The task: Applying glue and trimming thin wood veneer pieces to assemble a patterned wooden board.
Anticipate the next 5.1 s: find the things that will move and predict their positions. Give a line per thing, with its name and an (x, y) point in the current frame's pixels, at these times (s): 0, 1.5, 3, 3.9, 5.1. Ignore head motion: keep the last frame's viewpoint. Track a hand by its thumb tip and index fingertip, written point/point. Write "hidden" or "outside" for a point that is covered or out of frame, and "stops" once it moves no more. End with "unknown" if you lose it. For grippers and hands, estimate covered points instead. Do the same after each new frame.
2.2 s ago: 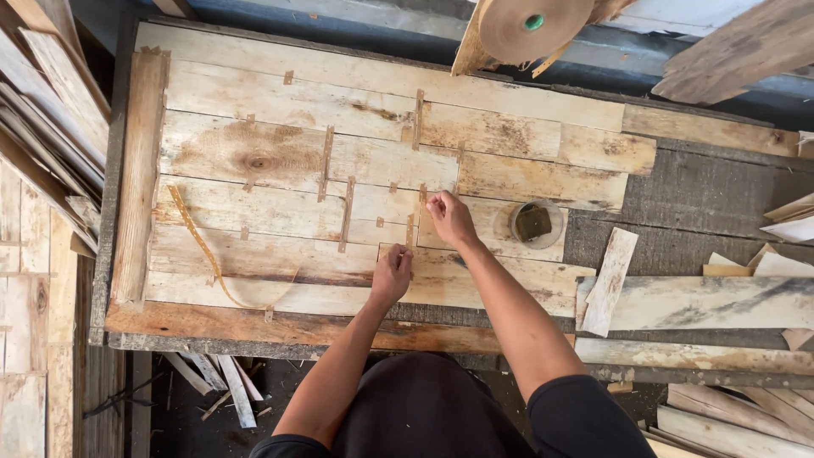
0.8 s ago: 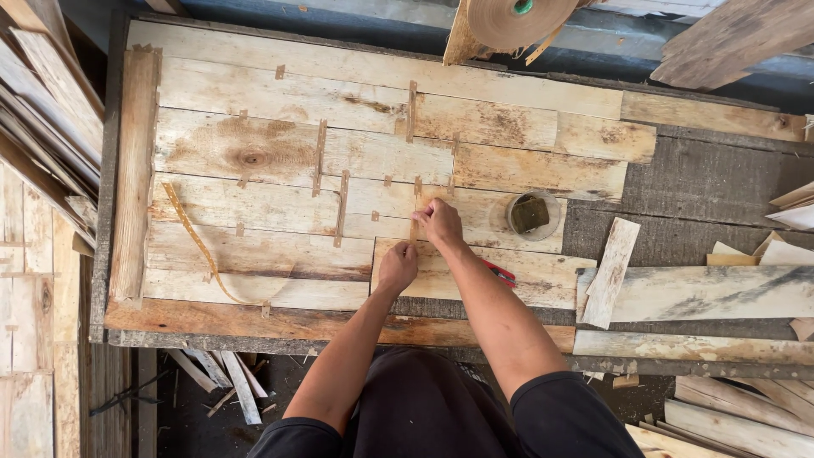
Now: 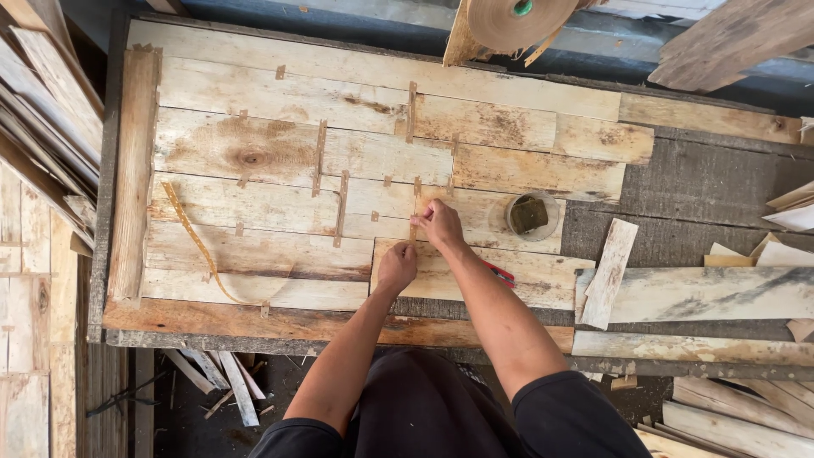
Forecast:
short brown paper tape strip: (415, 224) (411, 233) (478, 254) (527, 208) (421, 248)
left hand: (411, 245)/(411, 251) (410, 258)/(405, 268) (471, 265)/(465, 265) (521, 224)/(509, 231) (420, 271)/(418, 273)
right hand: (409, 221)/(429, 218) (409, 228)/(429, 212) (491, 242)/(494, 247) (549, 209)/(562, 202) (496, 230)/(498, 228)

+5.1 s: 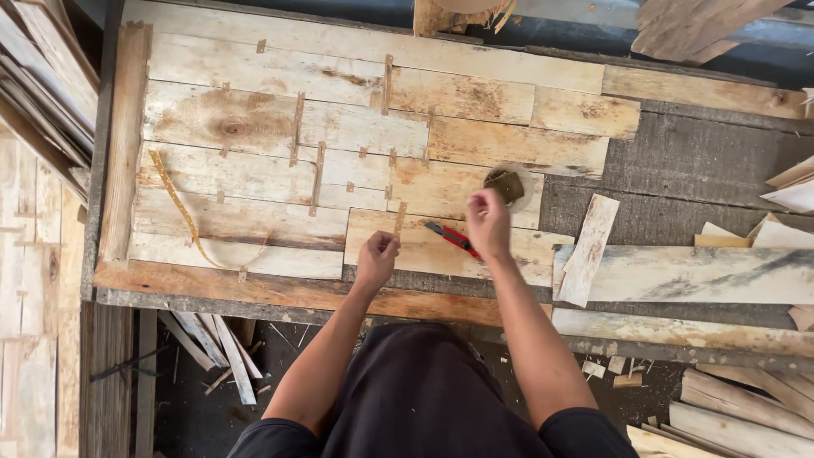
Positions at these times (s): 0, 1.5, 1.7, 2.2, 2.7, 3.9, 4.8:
short brown paper tape strip: (399, 219) (382, 227) (382, 227) (383, 229) (381, 230) (381, 226) hidden
left hand: (398, 241)/(397, 243) (379, 242)/(378, 248) (379, 243)/(378, 248) (381, 243)/(379, 247) (380, 243)/(378, 247) (383, 250)/(389, 241) (376, 264)/(373, 256)
right hand: (469, 199)/(472, 197) (380, 209)/(393, 212) (379, 209)/(393, 213) (381, 217)/(396, 214) (378, 222)/(397, 213) (379, 220)/(404, 208) (379, 212)/(399, 211)

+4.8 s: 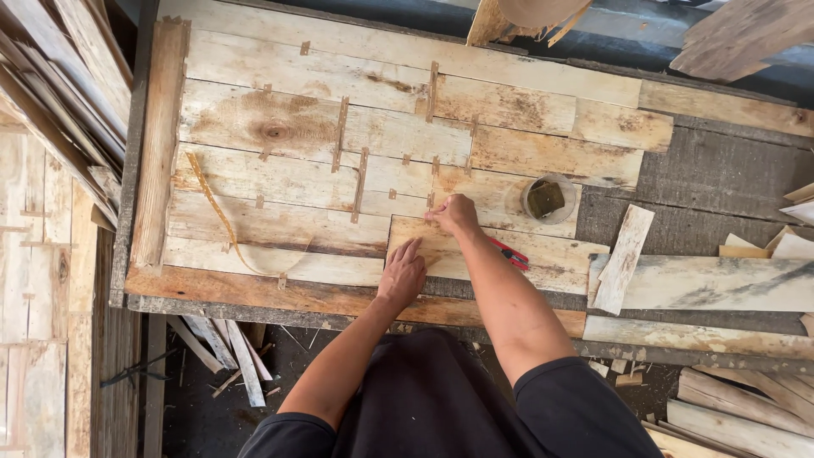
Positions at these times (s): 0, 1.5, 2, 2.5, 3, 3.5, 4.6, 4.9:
short brown paper tape strip: hidden (374, 219) (435, 237) (503, 236) (562, 211) (555, 202) hidden hidden
left hand: (425, 272)/(420, 264) (373, 229)/(371, 234) (427, 250)/(425, 248) (489, 245)/(486, 245) (541, 210)/(539, 209) (532, 201)/(532, 190) stops
right hand: (422, 218)/(442, 217) (428, 226)/(446, 215) (443, 238)/(444, 233) (518, 228)/(520, 229) (583, 207)/(589, 198) (553, 199)/(574, 194) (537, 201)/(557, 195) (538, 202)/(556, 199)

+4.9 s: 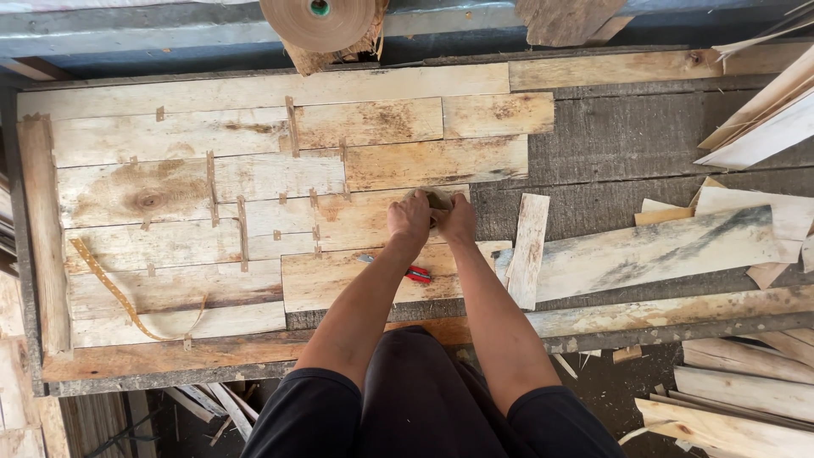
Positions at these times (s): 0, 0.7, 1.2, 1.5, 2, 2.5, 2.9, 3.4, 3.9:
short brown paper tape strip: hidden (427, 210) (363, 201) (309, 244) (275, 267) (286, 271) stops
left hand: (421, 216)/(416, 203) (406, 211)/(404, 200) (351, 217)/(352, 212) (303, 262)/(307, 257) (272, 283)/(276, 282) (280, 284)/(284, 283) stops
right hand: (429, 211)/(447, 204) (437, 206)/(441, 204) (433, 194)/(441, 190) (350, 239)/(353, 238) (294, 268)/(298, 265) (289, 260)/(298, 265) (284, 257)/(299, 265) stops

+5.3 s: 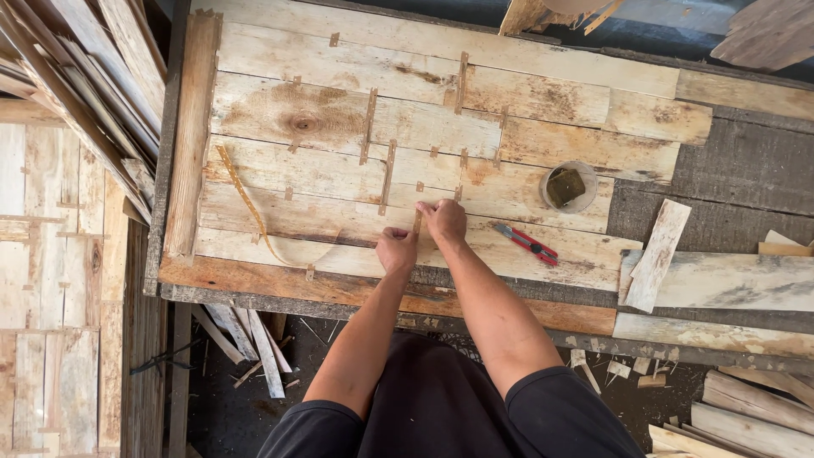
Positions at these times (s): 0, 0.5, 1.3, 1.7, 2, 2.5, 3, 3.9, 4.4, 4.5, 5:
left hand: (413, 233)/(405, 235) (413, 235)/(404, 229) (414, 236)/(409, 203) (406, 236)/(407, 202) (405, 237)/(408, 203) (407, 233)/(410, 203) (402, 234)/(411, 203) (414, 230)/(404, 226) stops
right hand: (415, 204)/(430, 220) (417, 202)/(430, 218) (420, 196)/(434, 218) (415, 200)/(429, 218) (416, 209)/(431, 220) (416, 216)/(433, 217) (415, 231)/(431, 221) (411, 242)/(429, 225) (414, 221)/(439, 221) stops

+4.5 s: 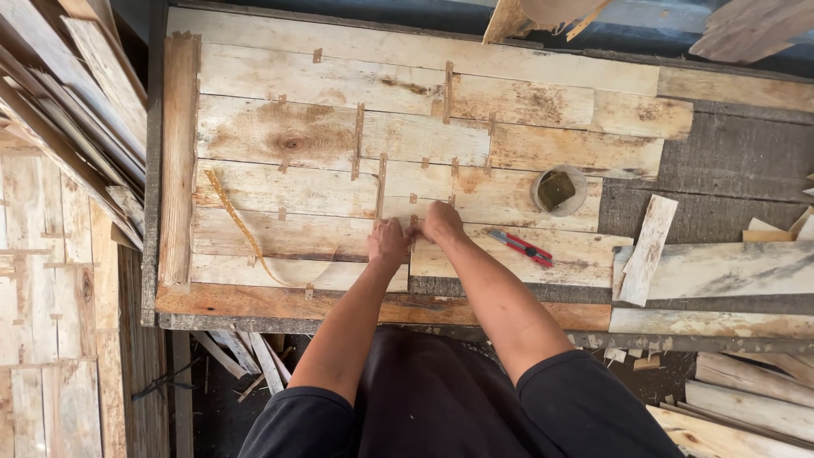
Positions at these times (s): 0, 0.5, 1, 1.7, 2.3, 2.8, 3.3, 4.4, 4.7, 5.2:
left hand: (412, 241)/(396, 232) (414, 241)/(399, 234) (415, 242)/(400, 234) (414, 243)/(401, 232) (415, 241)/(399, 230) (415, 243)/(399, 232) (417, 244)/(401, 230) (416, 264)/(400, 244) (408, 264)/(404, 246) (415, 274)/(411, 257)
right hand: (406, 233)/(434, 229) (408, 236)/(433, 232) (410, 228)/(430, 235) (407, 219)/(427, 233) (416, 244)/(431, 245) (408, 256)/(431, 248) (408, 259)/(433, 247) (412, 275)/(427, 257) (436, 260)/(434, 259) (436, 265)/(436, 261)

